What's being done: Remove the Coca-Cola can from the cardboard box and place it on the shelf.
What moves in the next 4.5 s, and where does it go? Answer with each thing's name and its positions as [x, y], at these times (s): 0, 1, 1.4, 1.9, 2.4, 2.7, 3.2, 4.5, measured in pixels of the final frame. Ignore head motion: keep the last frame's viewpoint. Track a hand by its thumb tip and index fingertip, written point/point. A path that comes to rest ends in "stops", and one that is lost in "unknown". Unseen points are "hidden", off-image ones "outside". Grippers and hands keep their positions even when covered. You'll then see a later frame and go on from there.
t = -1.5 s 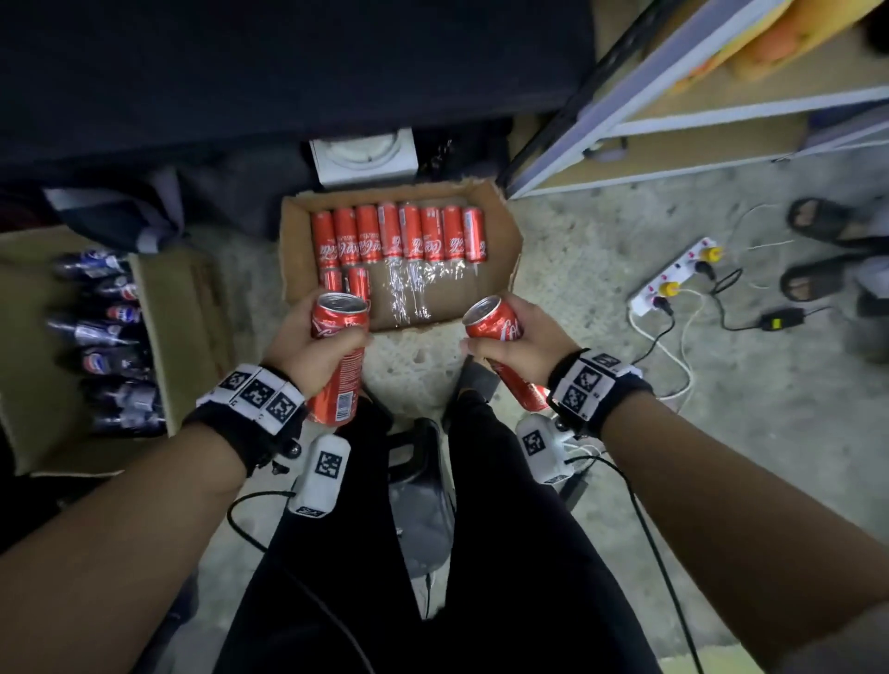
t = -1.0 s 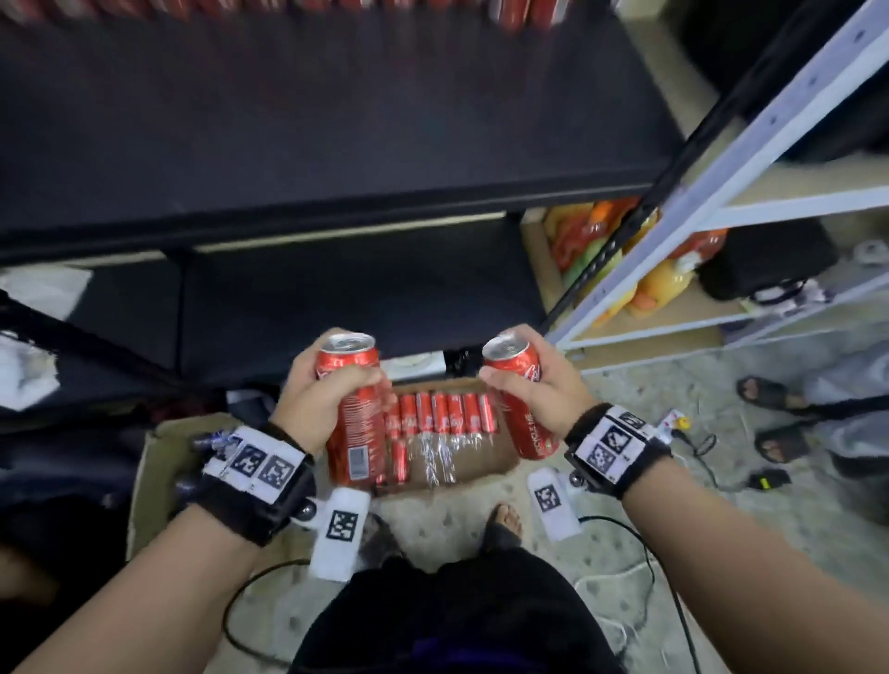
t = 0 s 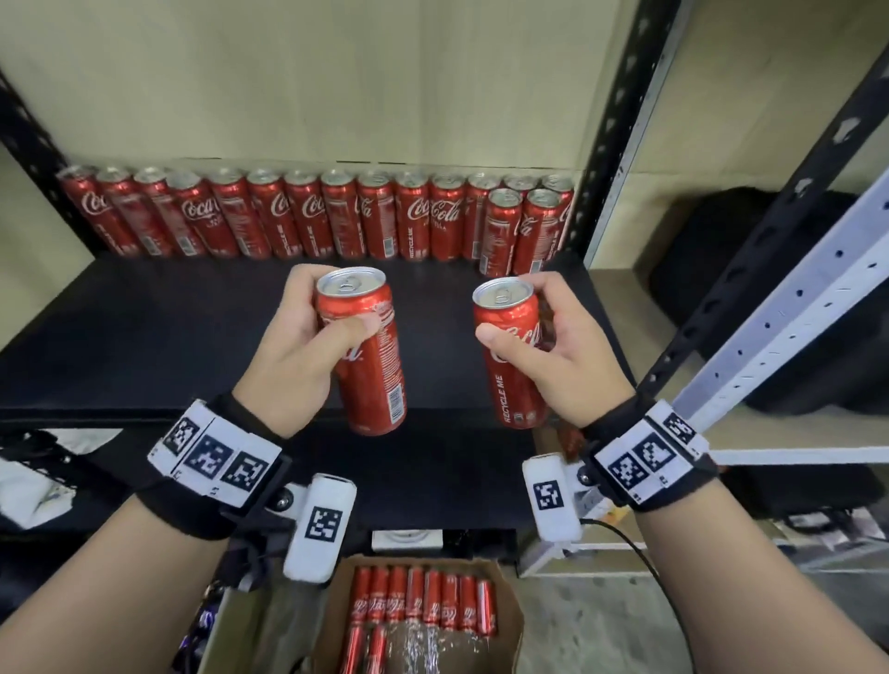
red Coca-Cola can: [363, 350] [405, 318] [408, 321] [417, 278] [426, 247] [432, 242] [429, 240] [428, 262]
red Coca-Cola can: [511, 353] [447, 316] [452, 322] [455, 277] [457, 246] [461, 242] [460, 234] [460, 263]
left hand: [370, 324]/[362, 285] [413, 316]/[410, 279] [406, 327]/[425, 280] [416, 284]/[420, 244] [418, 258]/[425, 218] [427, 246]/[438, 205] [425, 228]/[439, 186] [365, 559]/[360, 487]
right hand: [483, 332]/[506, 296] [430, 314]/[457, 273] [453, 335]/[446, 284] [460, 288]/[458, 240] [463, 257]/[466, 213] [472, 247]/[466, 189] [465, 239]/[469, 192] [477, 519]/[485, 455]

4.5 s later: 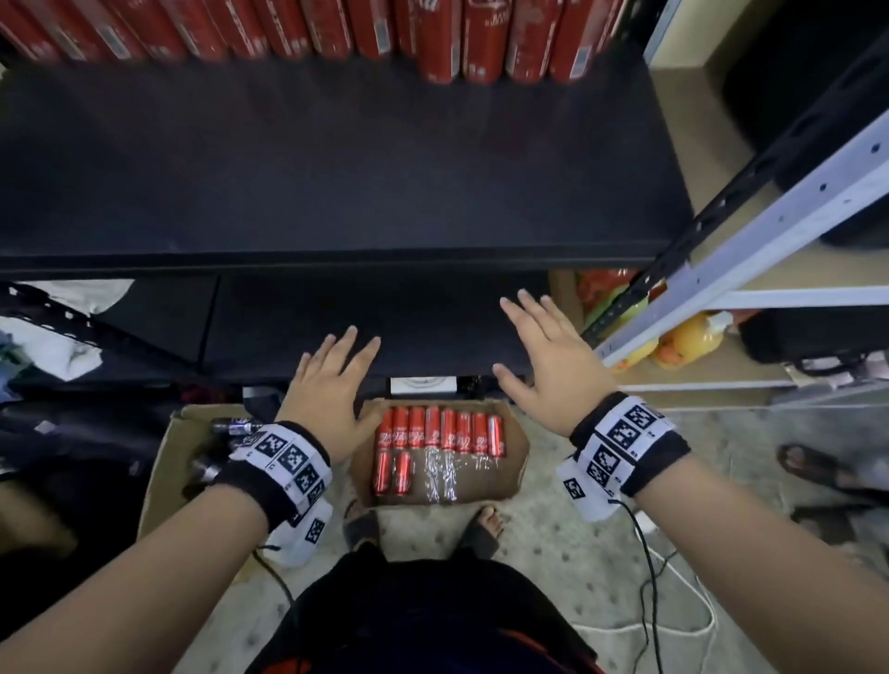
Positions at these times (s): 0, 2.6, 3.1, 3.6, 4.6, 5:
red Coca-Cola can: [382, 471] [382, 471] [388, 465] [395, 459] [378, 485] [339, 470]
red Coca-Cola can: [403, 471] [403, 471] [425, 474] [445, 477] [457, 501] [457, 470]

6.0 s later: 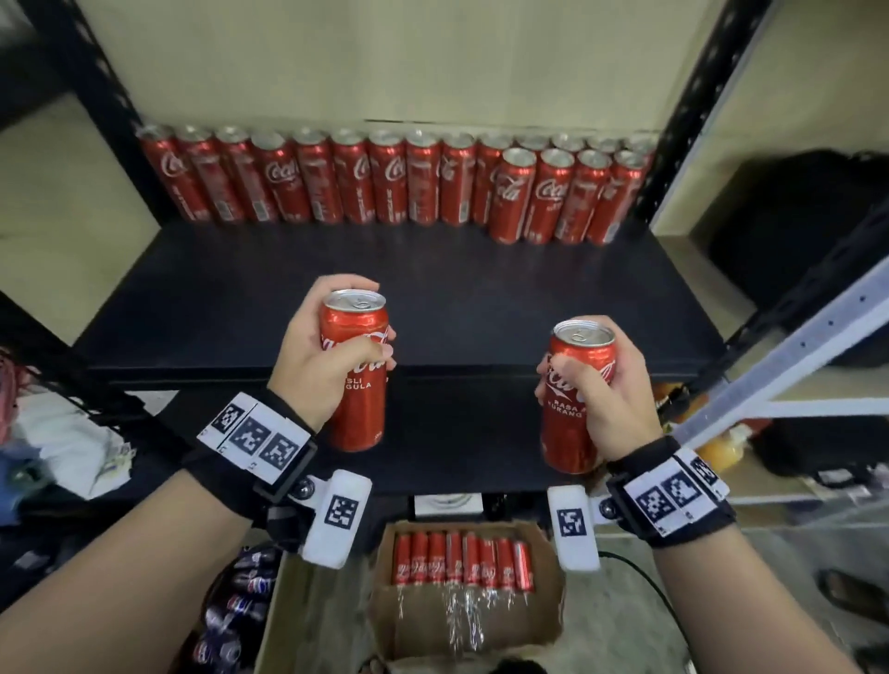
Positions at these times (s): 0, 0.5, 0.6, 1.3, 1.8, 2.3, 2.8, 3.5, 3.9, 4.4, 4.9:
red Coca-Cola can: [354, 370] [401, 266] [415, 255] [412, 235] [430, 253] [433, 250] [449, 220] [444, 199] [443, 197] [448, 214] [448, 214]
red Coca-Cola can: [575, 396] [570, 263] [560, 261] [487, 240] [478, 260] [480, 262] [490, 218] [482, 209] [478, 200] [476, 214] [476, 214]
left hand: [385, 352]/[375, 296] [434, 216]/[411, 188] [442, 213]/[426, 185] [418, 223]/[417, 163] [429, 244]/[443, 192] [427, 244]/[445, 208] [441, 218]/[453, 180] [440, 197]/[452, 157] [442, 189]/[452, 146] [505, 198]/[477, 129] [547, 378]/[495, 321]
right hand: [555, 360]/[557, 340] [557, 207]/[572, 192] [547, 208]/[565, 193] [466, 209]/[487, 185] [452, 232]/[474, 201] [469, 256]/[462, 203] [475, 214]/[472, 165] [478, 194]/[473, 135] [481, 186]/[481, 130] [585, 210]/[592, 151] [610, 381]/[601, 322]

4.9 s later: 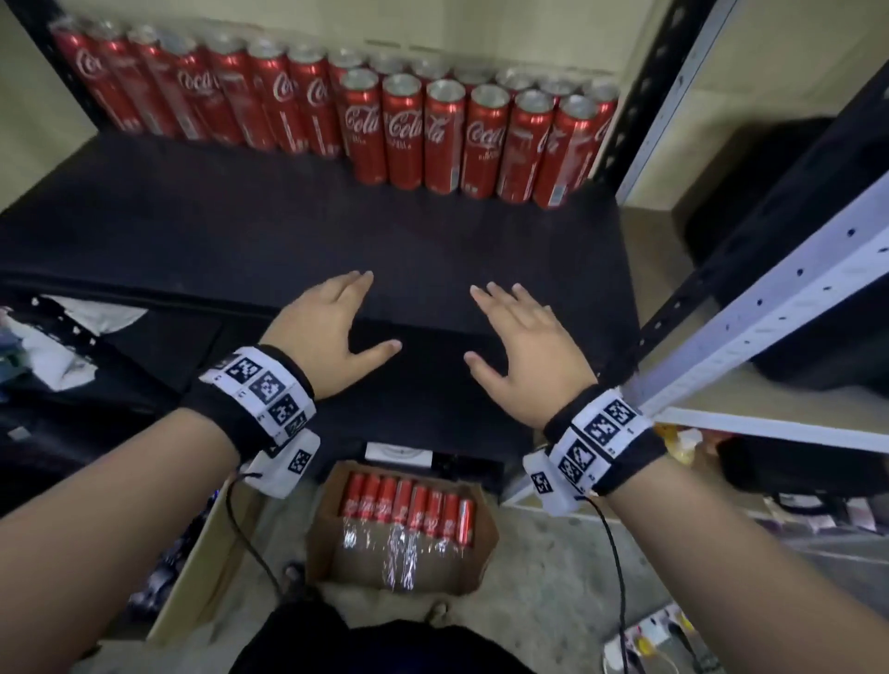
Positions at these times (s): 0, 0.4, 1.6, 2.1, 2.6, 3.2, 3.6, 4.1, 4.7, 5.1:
red Coca-Cola can: [449, 516] [449, 516] [449, 516] [449, 516] [450, 514] [448, 524] [440, 540] [394, 561] [379, 567] [380, 529]
red Coca-Cola can: [465, 521] [465, 521] [465, 521] [465, 521] [461, 522] [463, 550] [459, 560] [452, 573] [443, 591] [450, 567]
left hand: [396, 339]/[365, 270] [335, 498]/[329, 435] [386, 577]/[377, 566] unknown
right hand: [469, 352]/[478, 287] [452, 510]/[455, 455] unknown

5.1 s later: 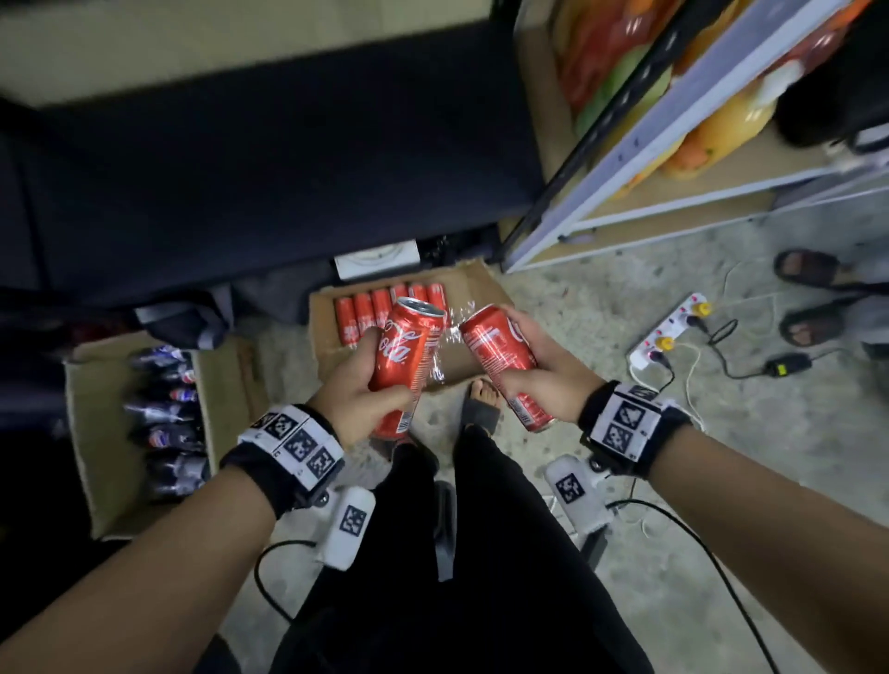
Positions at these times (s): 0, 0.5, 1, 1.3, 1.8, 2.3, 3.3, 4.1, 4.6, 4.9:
red Coca-Cola can: [404, 364] [285, 153] hidden hidden hidden hidden hidden outside outside outside
red Coca-Cola can: [508, 367] [646, 229] outside hidden hidden outside outside outside hidden outside
left hand: [417, 398]/[412, 332] [338, 231]/outside unknown
right hand: [504, 383]/[492, 306] [613, 226]/[673, 25] unknown

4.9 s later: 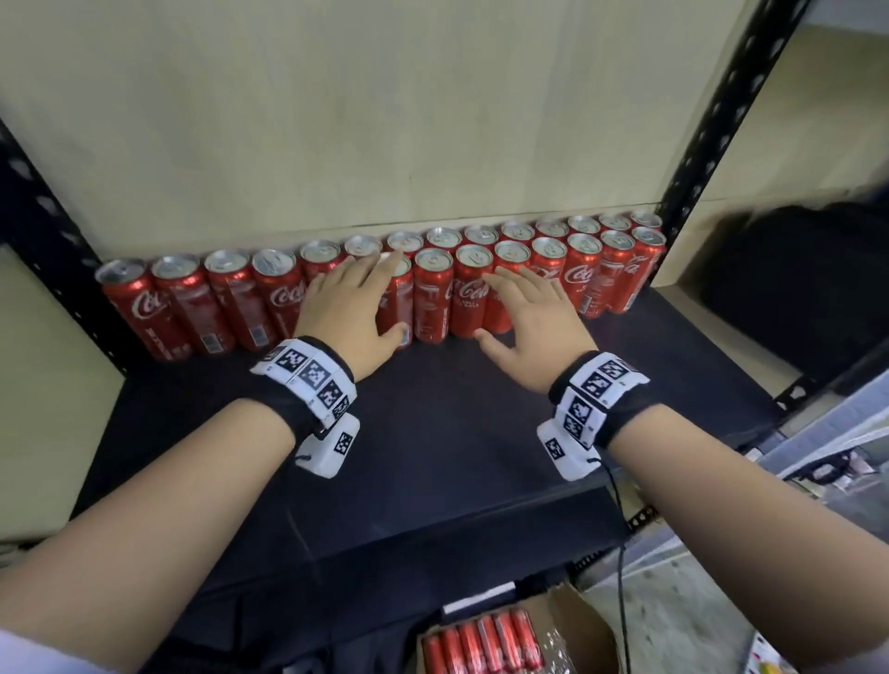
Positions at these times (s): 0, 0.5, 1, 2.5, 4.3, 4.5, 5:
red Coca-Cola can: [508, 641] [508, 641] [508, 641] [508, 641] outside outside outside
red Coca-Cola can: [526, 639] [526, 639] [526, 639] [526, 639] outside outside outside
left hand: [402, 323]/[391, 251] [527, 464]/[488, 400] outside/[571, 605] outside outside/[536, 673] outside outside
right hand: [479, 330]/[489, 275] [621, 460]/[612, 404] [730, 626]/[692, 564] outside/[560, 658] outside/[552, 668] outside/[561, 669] outside

